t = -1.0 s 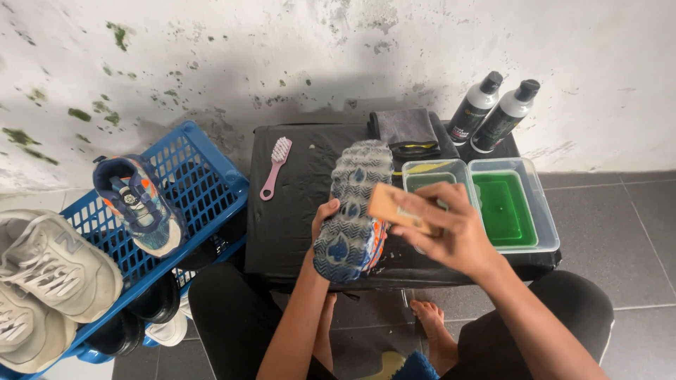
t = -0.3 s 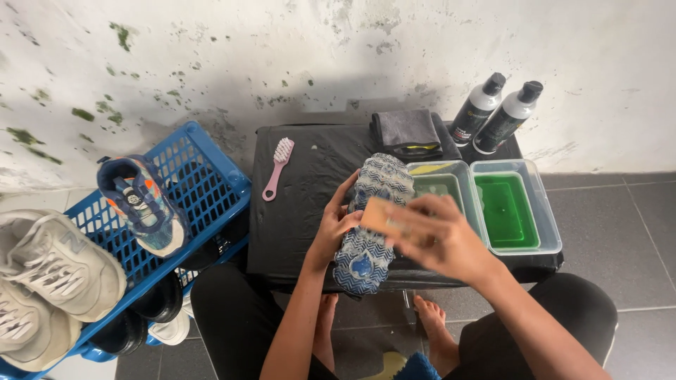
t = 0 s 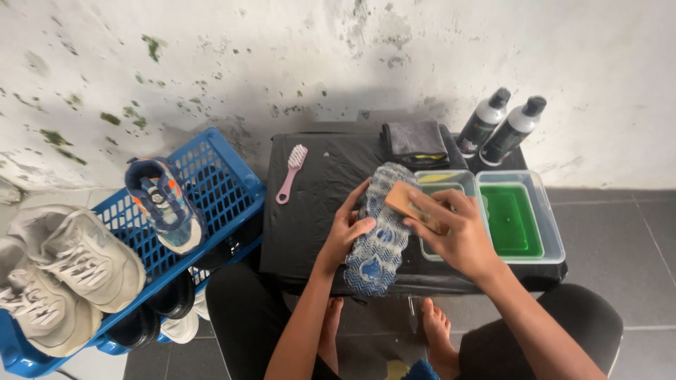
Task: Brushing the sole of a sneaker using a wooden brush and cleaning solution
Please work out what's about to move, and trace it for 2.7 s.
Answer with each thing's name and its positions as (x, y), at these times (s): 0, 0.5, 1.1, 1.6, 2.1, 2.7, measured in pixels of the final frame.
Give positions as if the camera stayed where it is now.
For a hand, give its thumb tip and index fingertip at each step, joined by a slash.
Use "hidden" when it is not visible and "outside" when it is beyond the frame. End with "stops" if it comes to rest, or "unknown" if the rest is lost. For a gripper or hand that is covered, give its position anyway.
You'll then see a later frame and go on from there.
wooden brush: (417, 207) (410, 223) (410, 221) (393, 227) (389, 230) (425, 195)
left hand: (379, 221)/(372, 178) (380, 221)/(372, 178) (374, 200)/(371, 172) (370, 204)/(366, 182) (367, 201)/(358, 178) (370, 217)/(383, 197)
right hand: (410, 229)/(409, 200) (402, 242)/(409, 213) (396, 235)/(409, 208) (381, 242)/(394, 216) (381, 242)/(391, 217) (412, 210)/(420, 186)

